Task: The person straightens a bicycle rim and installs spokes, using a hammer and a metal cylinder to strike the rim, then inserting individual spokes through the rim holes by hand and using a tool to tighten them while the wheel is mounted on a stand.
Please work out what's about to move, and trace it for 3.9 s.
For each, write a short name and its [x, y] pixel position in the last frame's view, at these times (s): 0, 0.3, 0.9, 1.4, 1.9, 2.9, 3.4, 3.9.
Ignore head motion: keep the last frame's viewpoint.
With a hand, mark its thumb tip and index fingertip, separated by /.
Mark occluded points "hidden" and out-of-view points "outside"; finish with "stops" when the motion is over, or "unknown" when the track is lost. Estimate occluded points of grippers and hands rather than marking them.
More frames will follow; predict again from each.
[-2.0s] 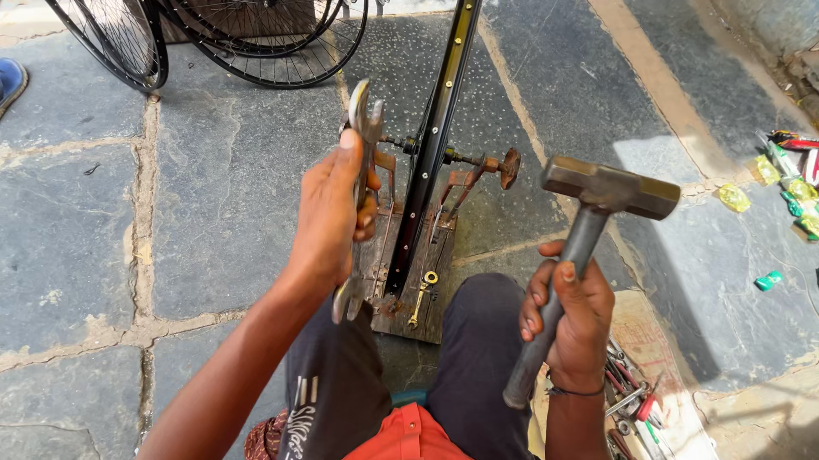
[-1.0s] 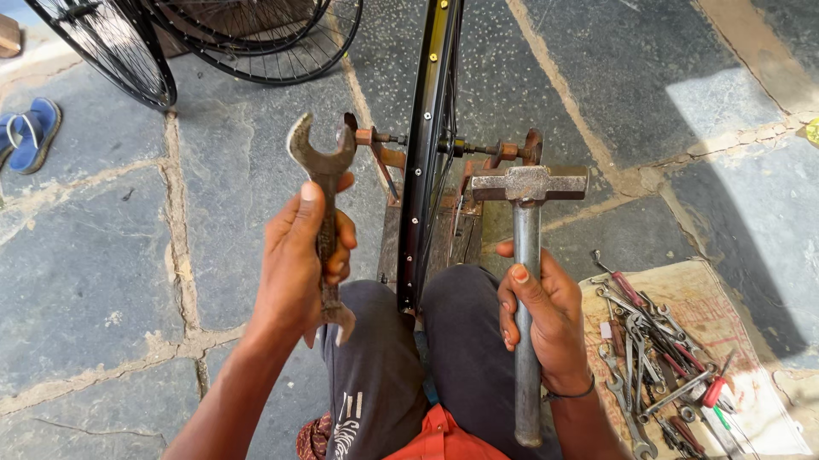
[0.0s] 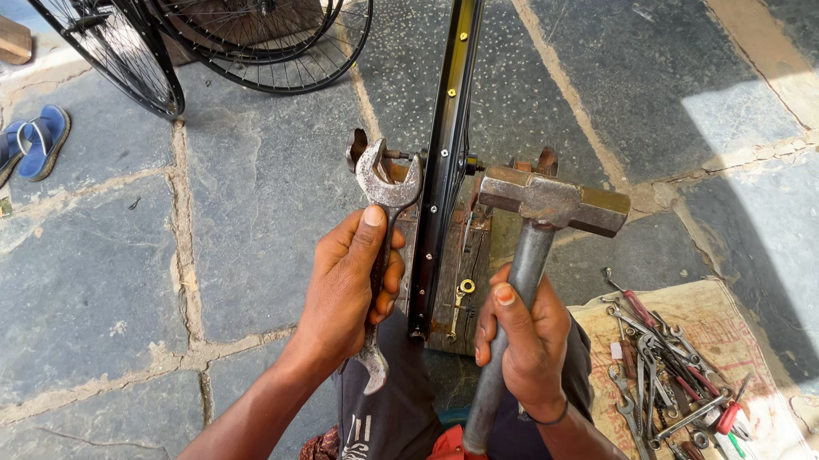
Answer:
steel-handled hammer: [525, 275] [510, 270] [511, 258] [505, 265] [587, 286] [626, 448] stops
large open-ended wrench: [379, 259] [376, 255] [365, 251] [369, 223] [450, 284] [546, 367] [564, 373] [564, 373]
metal cylinder: hidden hidden hidden hidden hidden hidden outside [751, 381]
left hand: [372, 211]/[400, 243] [367, 207]/[395, 240] [356, 203]/[380, 233] [364, 207]/[377, 182] [445, 273]/[474, 254] [560, 350]/[552, 350] [708, 390]/[706, 398] [815, 362]/[789, 367]
right hand: [507, 290]/[492, 284] [492, 284]/[479, 285] [492, 273]/[476, 280] [482, 280]/[472, 282] [542, 306]/[543, 289] [639, 421]/[651, 425] outside [807, 410]/[769, 389]

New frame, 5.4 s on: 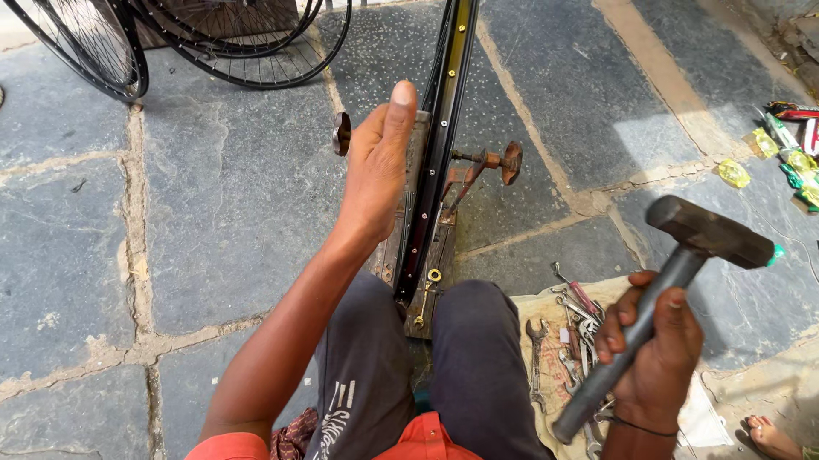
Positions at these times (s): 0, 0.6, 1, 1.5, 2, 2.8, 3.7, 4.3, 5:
steel-handled hammer: [659, 294] [495, 242] [495, 245] [489, 237] [529, 239] [488, 231] [507, 229] [475, 235] [552, 235]
left hand: [404, 92]/[397, 144] [417, 92]/[442, 138] [412, 93]/[432, 144] [400, 99]/[423, 143] [407, 94]/[417, 144] [400, 93]/[415, 139] [407, 95]/[410, 140] [388, 89]/[404, 134] [402, 93]/[415, 136]
right hand: [680, 292]/[636, 278] [502, 240]/[479, 242] [503, 245]/[480, 246] [491, 236]/[472, 244] [530, 244]/[509, 240] [491, 233]/[473, 238] [510, 228]/[490, 235] [491, 237]/[475, 241] [540, 233]/[518, 235]

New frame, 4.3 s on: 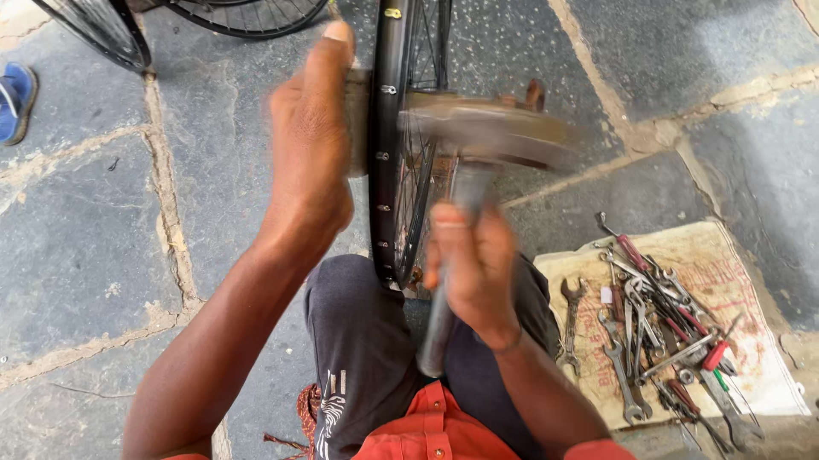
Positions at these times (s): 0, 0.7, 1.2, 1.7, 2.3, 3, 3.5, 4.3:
steel-handled hammer: [466, 204] [555, 204] [494, 190] [525, 138] [540, 129] [506, 226] [511, 221] [511, 221]
metal cylinder: [357, 124] [349, 120] [297, 115] [345, 181] [328, 171] [324, 177] [319, 179] [319, 185]
black spoked bicycle wheel: [402, 102] [402, 102] [402, 102] [454, 30] [486, 9] [491, 24] [490, 20] [489, 29]
left hand: [307, 29]/[345, 88] [325, 32]/[359, 90] [247, 47]/[309, 87] [301, 137]/[348, 150] [280, 127]/[329, 138] [276, 134]/[326, 146] [270, 135]/[321, 146] [271, 141]/[321, 154]
right hand: [474, 214]/[457, 217] [532, 209]/[508, 209] [437, 193]/[460, 188] [468, 130]/[503, 127] [485, 117]/[516, 113] [466, 217]/[488, 207] [470, 208]/[495, 199] [470, 207]/[495, 201]

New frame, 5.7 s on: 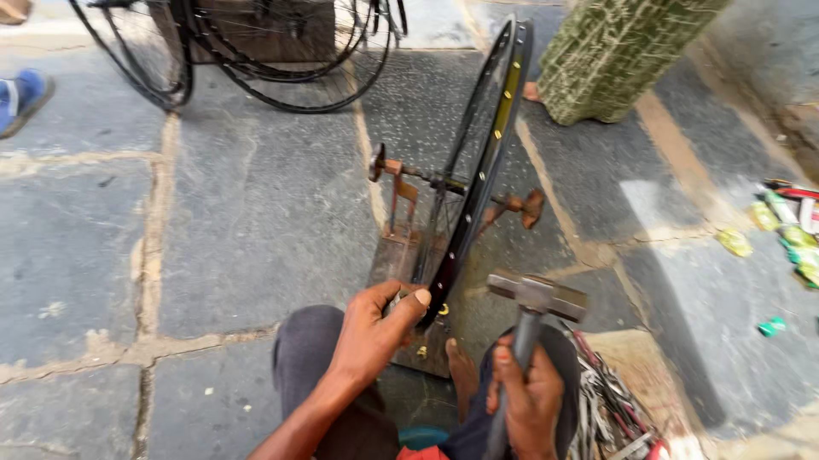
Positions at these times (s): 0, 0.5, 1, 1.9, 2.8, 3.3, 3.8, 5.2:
steel-handled hammer: [522, 351] [502, 347] [481, 318] [500, 320] [498, 319] [555, 333] [504, 319] [580, 324]
metal cylinder: [397, 307] [411, 248] [421, 233] [410, 233] [409, 230] [404, 241] [398, 226] [405, 234]
black spoked bicycle wheel: [466, 185] [454, 207] stops
left hand: [417, 284]/[420, 294] [411, 192]/[410, 230] [419, 182]/[425, 215] [409, 178]/[408, 220] [400, 183]/[416, 219] [408, 188]/[410, 221] [397, 179]/[410, 213] [408, 181]/[407, 220]
right hand: [502, 353]/[501, 347] [490, 347]/[477, 350] [463, 317]/[454, 325] [483, 323]/[471, 330] [484, 320]/[472, 328] [521, 328]/[507, 337] [488, 318]/[477, 326] [549, 320]/[533, 335]

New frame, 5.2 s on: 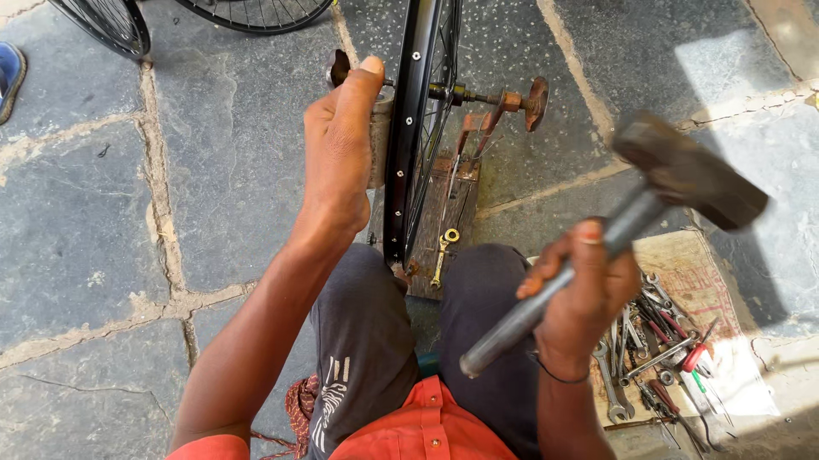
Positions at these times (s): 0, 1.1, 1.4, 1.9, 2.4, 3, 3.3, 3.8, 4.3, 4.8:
steel-handled hammer: [621, 233] [676, 292] [606, 383] hidden hidden hidden hidden hidden hidden hidden
metal cylinder: [380, 138] [661, 268] [596, 367] hidden hidden hidden hidden hidden hidden hidden
black spoked bicycle wheel: [422, 92] [463, 146] [463, 134] [411, 145] [397, 145] [386, 145] [386, 145] [386, 145] [391, 159] [394, 161]
small round spoke key: [450, 235] [450, 235] [450, 235] [450, 235] [450, 235] [433, 249] [445, 239] [395, 236] stops
left hand: [368, 61]/[381, 118] [557, 246]/[555, 180] [433, 195]/[444, 147] [393, 151]/[389, 110] unknown
right hand: [576, 230]/[557, 248] [651, 276]/[664, 282] [592, 359]/[618, 372] [818, 267]/[806, 261] [535, 142]/[534, 143] [430, 262]/[436, 250] [448, 237]/[447, 241] [394, 251]/[399, 243] stops

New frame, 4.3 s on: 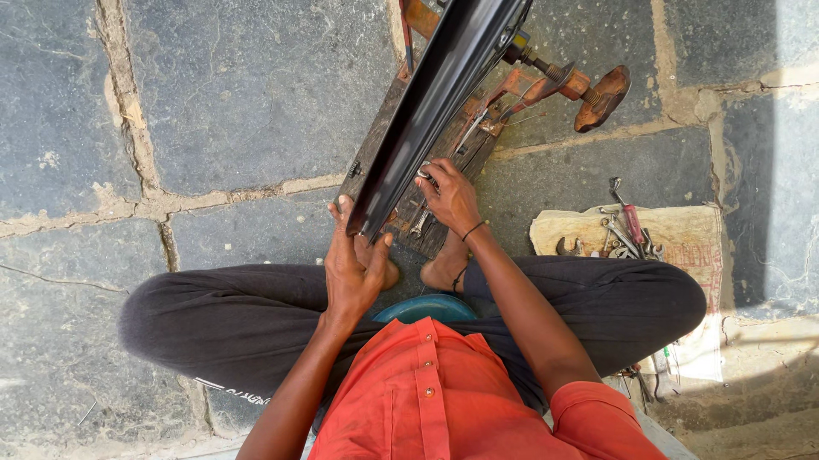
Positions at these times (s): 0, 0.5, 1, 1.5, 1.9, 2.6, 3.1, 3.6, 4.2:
black spoked bicycle wheel: [442, 77] [441, 75] [445, 83] [469, 49] [486, 23] [500, 19] [482, 20] [487, 18] [495, 10]
small round spoke key: [424, 172] [426, 171] [428, 173] [418, 195] [431, 154] [458, 151] [434, 138] [445, 129] [464, 127]
left hand: [383, 238]/[345, 199] [386, 229]/[368, 210] [342, 243]/[342, 208] [400, 230]/[375, 182] [422, 211]/[381, 143] [459, 201]/[428, 123] [436, 180]/[392, 136] [446, 175]/[408, 135] [468, 169]/[421, 109]
right hand: [418, 181]/[424, 171] [421, 182]/[425, 172] [420, 183]/[427, 172] [401, 210]/[423, 173] [425, 181]/[406, 112] [436, 169]/[464, 126] [418, 169]/[388, 102] [421, 154]/[420, 116] [460, 151]/[431, 79]

